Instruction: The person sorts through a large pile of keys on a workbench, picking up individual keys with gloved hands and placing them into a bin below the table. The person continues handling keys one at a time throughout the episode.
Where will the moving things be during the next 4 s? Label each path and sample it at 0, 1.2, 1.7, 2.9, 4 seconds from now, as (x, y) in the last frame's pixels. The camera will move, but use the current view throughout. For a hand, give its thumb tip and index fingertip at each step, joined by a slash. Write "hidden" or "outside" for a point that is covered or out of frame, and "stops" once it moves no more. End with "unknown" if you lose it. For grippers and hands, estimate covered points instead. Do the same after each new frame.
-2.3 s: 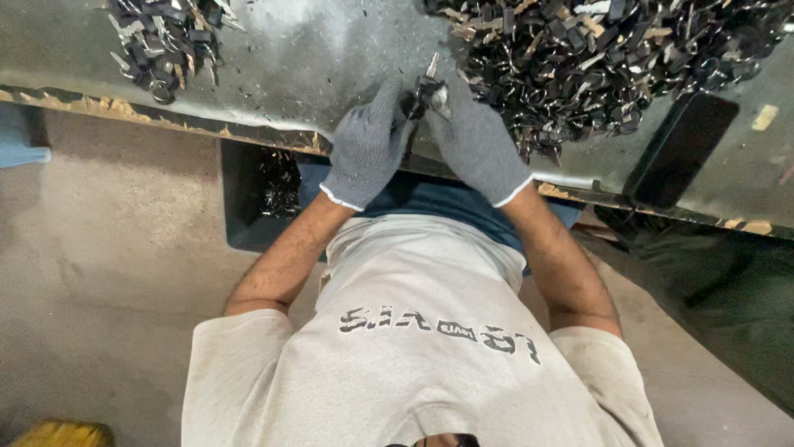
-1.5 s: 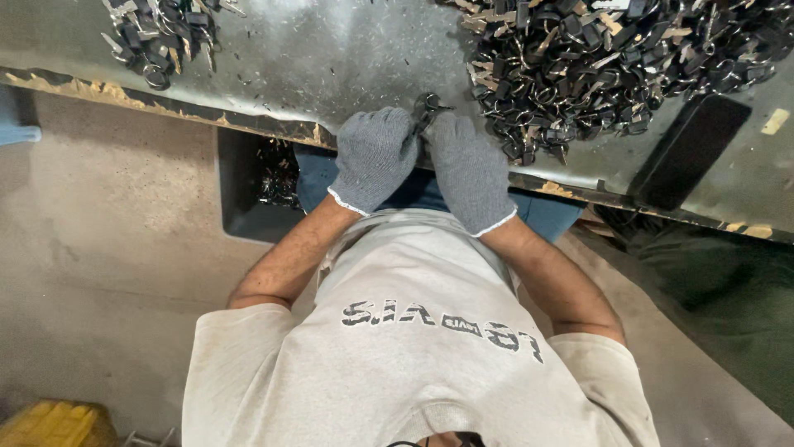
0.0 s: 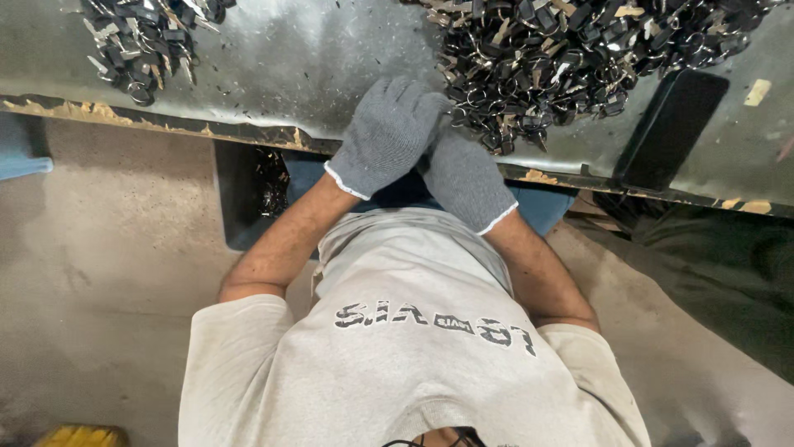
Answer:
black-headed keys on a ring: hidden (390, 89) (395, 81) (401, 88) (411, 90)
small metal trimming blade: hidden (414, 111) (418, 130) (413, 115) hidden
left hand: (432, 119)/(432, 100) (381, 106)/(364, 72) (393, 103)/(391, 53) (389, 118)/(382, 83) (383, 126)/(395, 101)
right hand: (416, 159)/(436, 138) (409, 130)/(423, 96) (412, 149)/(427, 115) (410, 136)/(419, 89) (408, 140)/(416, 114)

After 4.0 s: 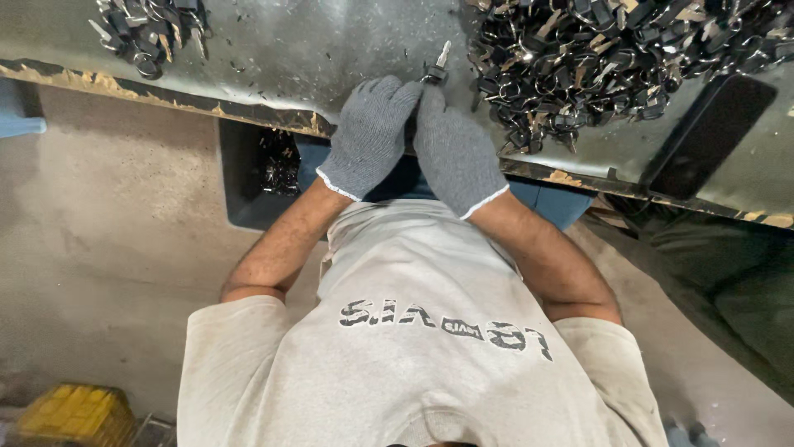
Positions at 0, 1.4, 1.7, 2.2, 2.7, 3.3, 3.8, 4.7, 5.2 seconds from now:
black-headed keys on a ring: (434, 75) (417, 92) (422, 97) (290, 17) (231, 6) stops
black-headed keys on a ring: hidden hidden hidden hidden (451, 83) (427, 79) (431, 70) (439, 67) (438, 69)
small metal trimming blade: hidden (425, 106) (427, 110) (430, 118) (453, 105) (442, 95) (433, 87) hidden hidden
left hand: (402, 112)/(418, 86) (399, 117)/(405, 100) (398, 116)/(405, 101) (369, 60)/(357, 28) (426, 107)/(430, 85) (404, 107)/(412, 87) (412, 110)/(411, 85) (413, 94)/(415, 78) (411, 99)/(416, 77)
right hand: (427, 128)/(438, 101) (431, 118)/(443, 112) (433, 120)/(441, 110) (426, 132)/(443, 120) (446, 128)/(469, 105) (439, 108)/(455, 67) (428, 112)/(449, 74) (437, 97)/(457, 81) (443, 103)/(458, 85)

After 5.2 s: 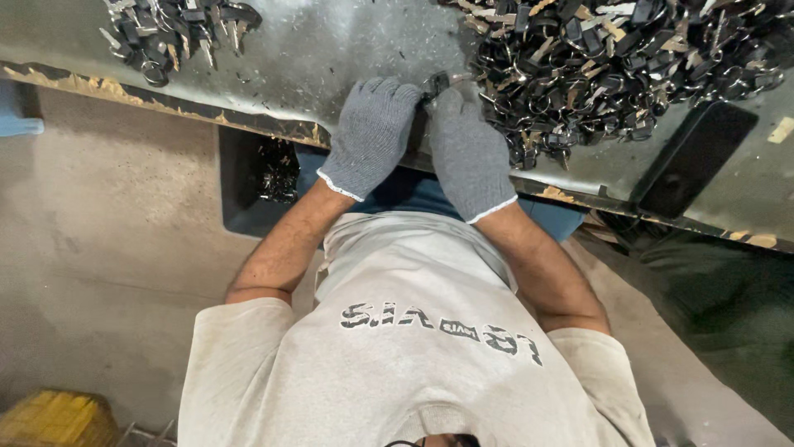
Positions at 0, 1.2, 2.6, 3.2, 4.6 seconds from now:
black-headed keys on a ring: (437, 86) (418, 85) hidden hidden hidden
black-headed keys on a ring: hidden hidden (443, 44) (422, 79) (434, 80)
small metal trimming blade: hidden (425, 127) (445, 120) (438, 126) (438, 105)
left hand: (410, 113)/(416, 93) (406, 112)/(409, 90) (466, 39)/(453, 25) (411, 87)/(414, 55) (406, 111)/(411, 70)
right hand: (441, 117)/(456, 102) (431, 129)/(446, 124) (444, 139)/(463, 99) (435, 145)/(453, 120) (433, 127)/(456, 85)

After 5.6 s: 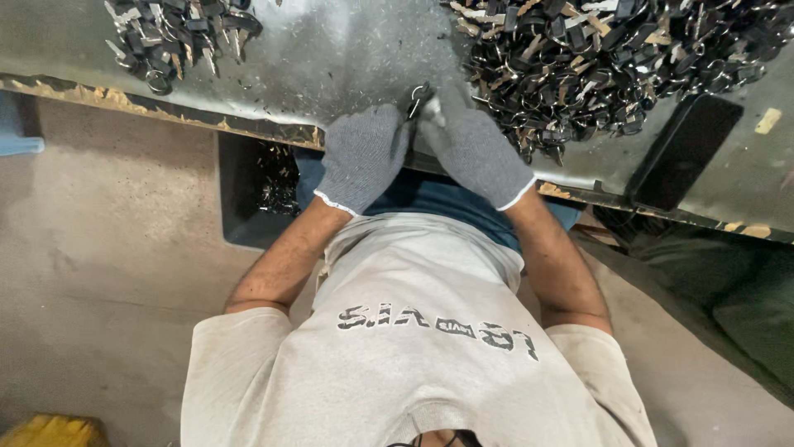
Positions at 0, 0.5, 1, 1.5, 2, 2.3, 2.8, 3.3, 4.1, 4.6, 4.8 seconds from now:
black-headed keys on a ring: (418, 101) (420, 95) (424, 96) (425, 88) (404, 86) (411, 90) (424, 95) (422, 90) (319, 37) hidden hidden
black-headed keys on a ring: hidden hidden hidden hidden hidden hidden hidden hidden hidden (454, 82) (417, 88)
small metal trimming blade: (433, 110) (430, 112) (428, 113) (433, 110) (437, 106) (440, 104) (422, 115) (420, 130) (433, 114) (445, 118) (443, 123)
left hand: (407, 129)/(393, 130) (425, 98)/(429, 78) (406, 116)/(408, 98) (408, 116)/(411, 98) (403, 113)/(407, 96) (409, 114)/(411, 85) (407, 119)/(414, 88) (398, 121)/(403, 95) (376, 83)/(372, 58) (442, 98)/(443, 76) (412, 116)/(399, 75)
right hand: (417, 125)/(435, 81) (412, 142)/(419, 115) (418, 130)/(439, 83) (431, 112)/(438, 95) (430, 118)/(444, 103) (432, 116)/(444, 86) (418, 132)/(431, 92) (429, 138)/(444, 116) (427, 129)/(440, 96) (447, 135)/(467, 100) (436, 133)/(450, 101)

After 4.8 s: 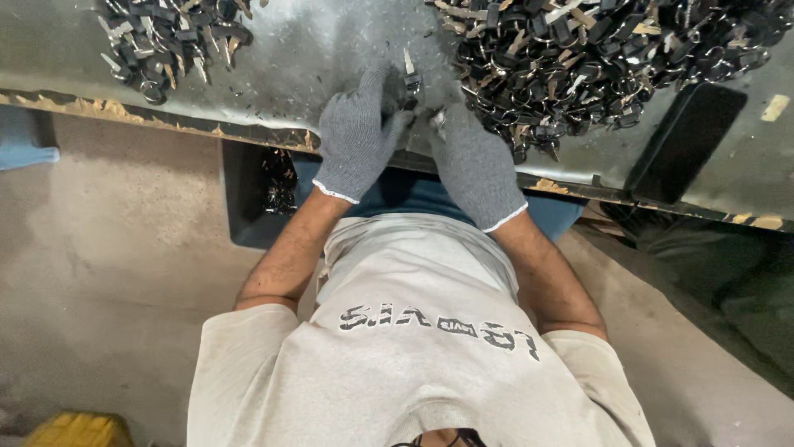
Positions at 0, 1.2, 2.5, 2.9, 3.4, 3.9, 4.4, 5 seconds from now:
black-headed keys on a ring: (409, 87) (429, 98) (427, 119) (423, 98) (424, 93) (422, 94) (417, 92) (417, 90)
small metal trimming blade: (438, 122) (437, 111) (401, 150) (424, 122) (427, 118) (430, 113) (434, 108) (439, 95)
left hand: (407, 115)/(392, 75) (409, 126)/(400, 124) (418, 101)/(434, 78) (411, 117)/(400, 101) (408, 120)/(407, 104) (405, 118)/(406, 103) (400, 119)/(402, 88) (399, 118)/(392, 82)
right hand: (432, 132)/(444, 99) (428, 129)/(451, 85) (402, 167)/(414, 143) (420, 135)/(433, 122) (433, 123)/(443, 109) (429, 117)/(445, 87) (425, 122)/(439, 88) (427, 111)/(445, 86)

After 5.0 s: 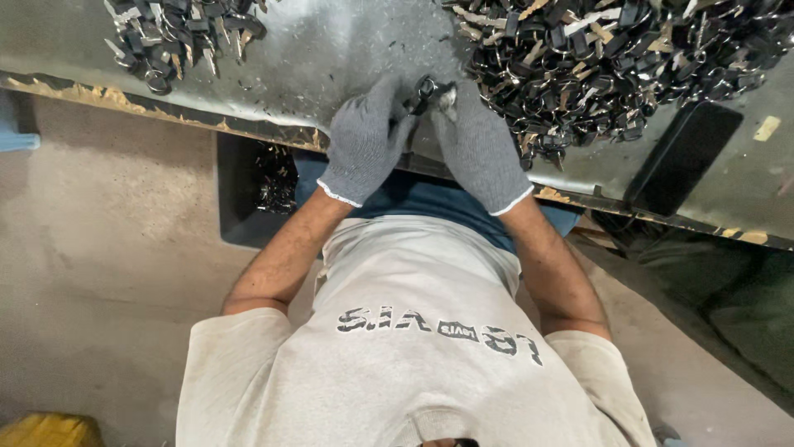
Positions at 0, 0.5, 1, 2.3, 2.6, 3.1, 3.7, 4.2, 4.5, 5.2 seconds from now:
black-headed keys on a ring: (426, 93) (423, 105) (425, 115) (431, 103) (434, 113) (387, 74) hidden hidden hidden hidden
black-headed keys on a ring: hidden hidden hidden hidden hidden hidden (448, 113) (426, 92) (427, 95) (431, 96)
small metal trimming blade: (447, 99) (438, 121) (430, 141) (421, 130) (427, 128) (435, 125) (431, 118) stops
left hand: (405, 121)/(400, 84) (404, 134)/(417, 100) (407, 135)/(413, 99) (409, 143)/(402, 141) (414, 138)/(403, 140) (382, 85)/(371, 89) (429, 120)/(432, 94) (403, 119)/(406, 100) stops
right hand: (434, 115)/(453, 91) (426, 137)/(441, 133) (433, 152)/(448, 135) (426, 142)/(443, 129) (442, 136)/(453, 123) (428, 145)/(444, 126) (422, 159)/(434, 124) (419, 130)/(432, 100) (418, 136)/(434, 112) (425, 128)/(444, 102)

